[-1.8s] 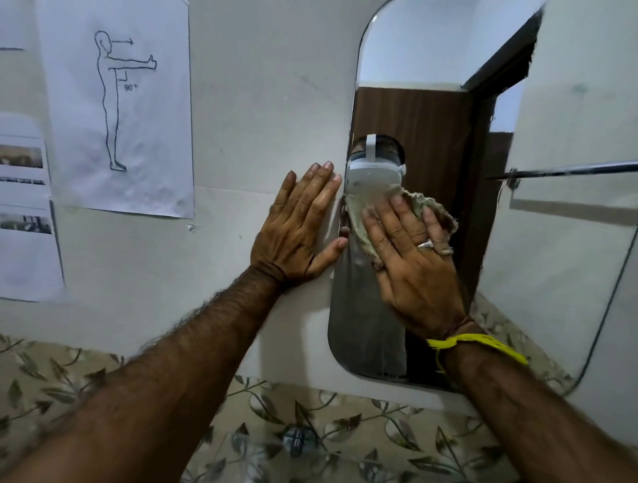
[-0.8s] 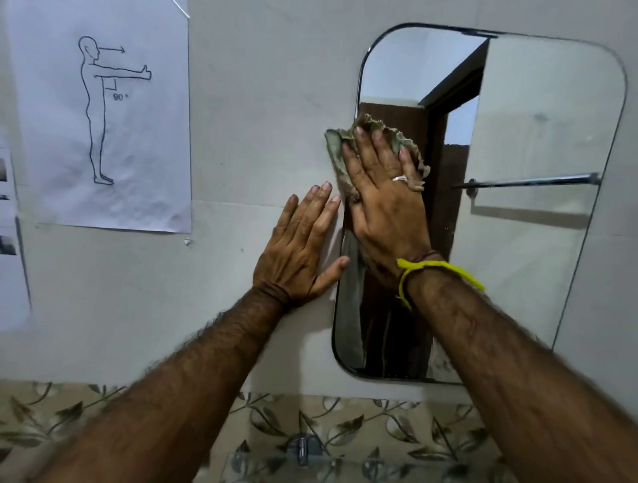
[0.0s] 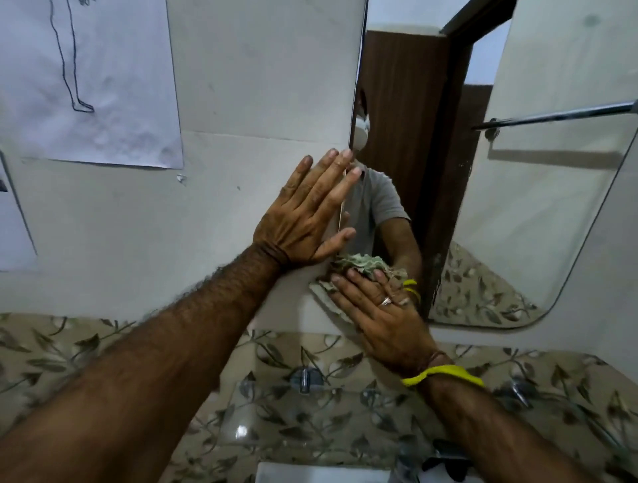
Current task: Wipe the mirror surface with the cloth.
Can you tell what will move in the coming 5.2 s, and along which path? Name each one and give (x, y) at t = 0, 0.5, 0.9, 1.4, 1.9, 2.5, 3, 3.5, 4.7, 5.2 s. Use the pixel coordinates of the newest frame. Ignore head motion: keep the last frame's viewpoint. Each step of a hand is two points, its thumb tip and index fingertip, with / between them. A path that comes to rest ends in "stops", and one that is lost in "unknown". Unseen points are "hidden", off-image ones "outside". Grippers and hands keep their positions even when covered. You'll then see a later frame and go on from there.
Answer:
greenish-beige cleaning cloth: (359, 282) (397, 283) (410, 265) (424, 180) (419, 92) outside (445, 22) (485, 58) (419, 258) (420, 279)
left hand: (350, 219)/(347, 167) (357, 237)/(363, 182) (374, 216)/(376, 151) (388, 139)/(378, 58) (383, 128)/(365, 47) (384, 127)/(361, 46) (385, 128)/(363, 49) (378, 129)/(365, 54) (370, 251)/(377, 199) (369, 263)/(383, 213)
right hand: (356, 311)/(336, 281) (398, 306)/(376, 274) (411, 285)/(385, 259) (407, 219)/(387, 184) (414, 122)/(395, 70) (412, 19)/outside (430, 74)/(413, 6) (454, 101)/(456, 32) (411, 290)/(402, 252) (419, 308)/(401, 277)

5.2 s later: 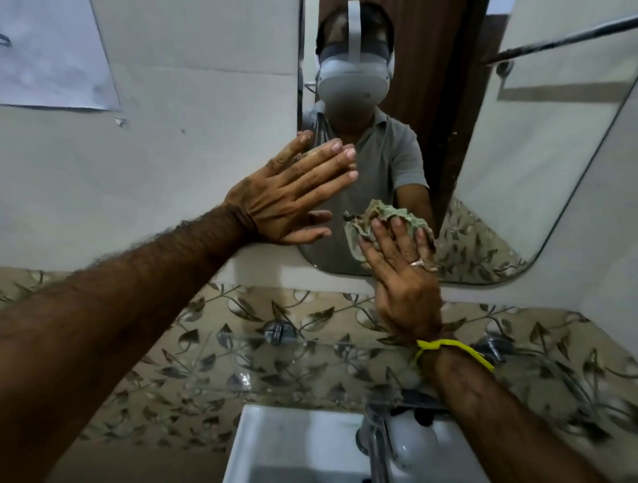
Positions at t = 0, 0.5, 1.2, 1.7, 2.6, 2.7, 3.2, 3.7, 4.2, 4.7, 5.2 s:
greenish-beige cleaning cloth: (389, 232) (388, 198) (440, 52) outside outside outside outside (413, 104) (480, 117) (446, 191) (418, 262)
left hand: (333, 215)/(345, 158) (334, 218)/(343, 154) (332, 207)/(333, 142) (363, 78)/(363, 6) (395, 31)/outside (399, 30)/outside (398, 50)/outside (375, 147)/(387, 18) (372, 174)/(392, 84) (362, 221)/(388, 159) (373, 217)/(387, 162)
right hand: (387, 263)/(369, 231) (378, 236)/(354, 201) (417, 111)/(393, 41) (420, 48)/outside outside outside (444, 35)/outside (432, 127)/(396, 95) (471, 150)/(454, 101) (424, 233)/(404, 200) (415, 289)/(390, 276)

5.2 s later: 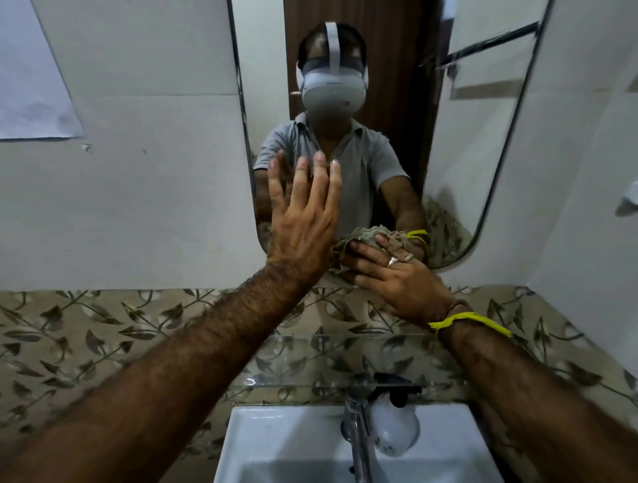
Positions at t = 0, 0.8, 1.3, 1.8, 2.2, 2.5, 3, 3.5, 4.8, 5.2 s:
greenish-beige cleaning cloth: (372, 251) (393, 194) (410, 104) outside outside outside outside outside (406, 235) (424, 195)
left hand: (323, 213)/(327, 162) (327, 203)/(330, 148) (350, 123)/(342, 29) (357, 91)/outside (350, 87)/outside (356, 86)/outside (362, 80)/outside (358, 102)/outside (356, 239)/(363, 192) (369, 225)/(366, 187)
right hand: (370, 275)/(348, 266) (404, 227)/(368, 216) (420, 126)/(381, 91) outside outside outside outside (436, 51)/outside (406, 264)/(379, 239) (426, 224)/(398, 192)

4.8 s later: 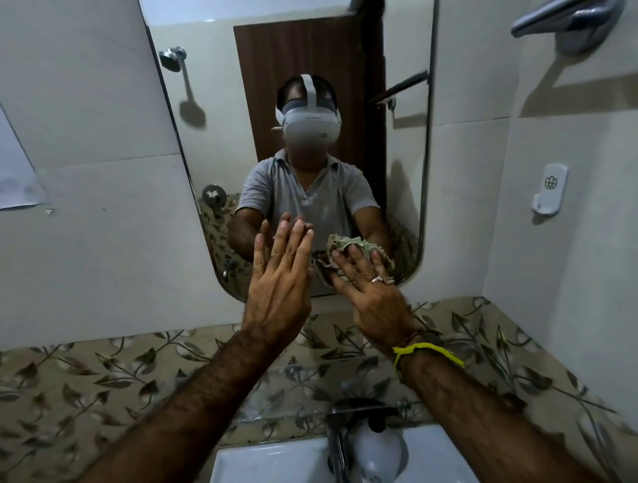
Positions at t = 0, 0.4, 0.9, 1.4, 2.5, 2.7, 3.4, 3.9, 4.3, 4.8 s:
greenish-beige cleaning cloth: (356, 260) (363, 223) (352, 158) (371, 37) (383, 9) (388, 59) (394, 219) (379, 260) (349, 270) (266, 293)
left hand: (305, 269)/(305, 227) (312, 256)/(307, 221) (319, 206)/(305, 172) (334, 149)/(331, 87) (336, 137)/(329, 69) (329, 154)/(329, 96) (323, 273)/(322, 231) (265, 312)/(239, 269) (236, 313)/(215, 264) (217, 334)/(212, 275)
right hand: (359, 288)/(331, 267) (369, 249)/(339, 223) (352, 192)/(321, 163) (379, 79)/(343, 39) (386, 49)/(357, 8) (395, 106)/(365, 66) (390, 249)/(372, 215) (362, 285)/(372, 262) (328, 291)/(340, 274) (251, 313)/(258, 295)

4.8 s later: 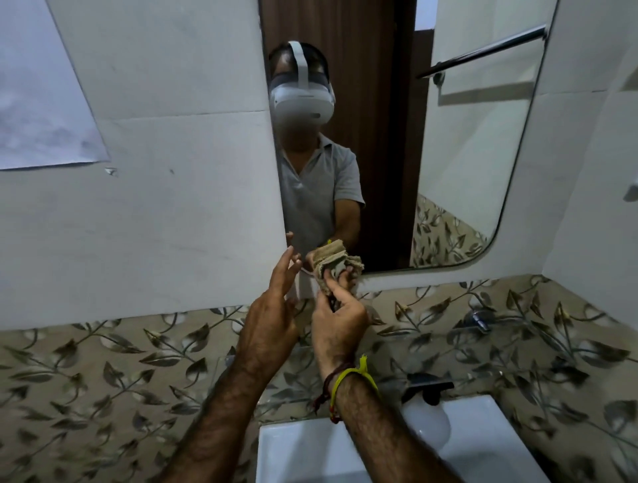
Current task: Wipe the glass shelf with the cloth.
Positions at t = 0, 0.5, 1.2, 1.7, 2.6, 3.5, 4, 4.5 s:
greenish-beige cleaning cloth: (336, 268) (292, 306) (269, 372) (244, 383) (210, 402) (247, 380) (218, 390) (262, 395)
left hand: (291, 309)/(291, 246) (254, 339)/(246, 279) (205, 409)/(189, 357) (216, 407)/(204, 397) (213, 408)/(151, 387) (240, 414)/(193, 367) (235, 410)/(180, 364) (261, 410)/(212, 364)
right hand: (321, 288)/(328, 270) (298, 295)/(294, 286) (260, 350)/(270, 333) (251, 389)/(251, 375) (230, 394)/(204, 389) (262, 379)/(235, 366) (232, 406)/(204, 392) (287, 388)/(255, 377)

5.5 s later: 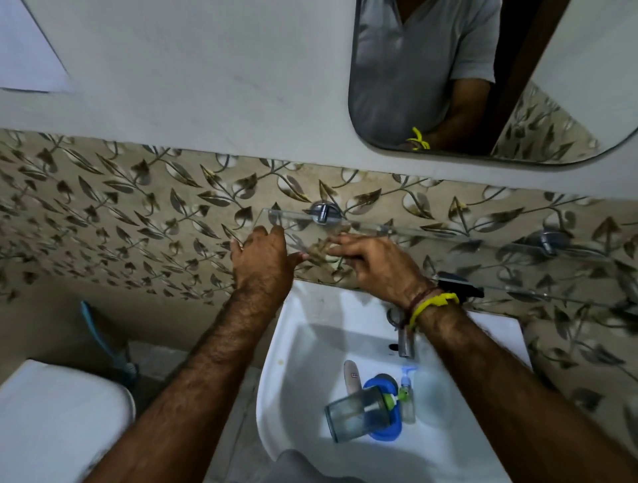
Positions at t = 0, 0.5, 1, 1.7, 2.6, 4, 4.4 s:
greenish-beige cleaning cloth: (334, 255) (369, 246) (382, 264) (441, 259) (475, 268) (577, 264) (620, 279)
left hand: (307, 252)/(277, 227) (346, 263)/(334, 243) (357, 265)/(333, 241) (371, 261)/(337, 234) (459, 283)/(444, 254) (489, 287)/(503, 259) (493, 280)/(502, 262)
right hand: (361, 251)/(334, 238) (390, 248)/(364, 225) (411, 257)/(385, 240) (457, 257)/(434, 238) (497, 274)/(470, 247) (579, 268)/(571, 265) (615, 268)/(615, 265)

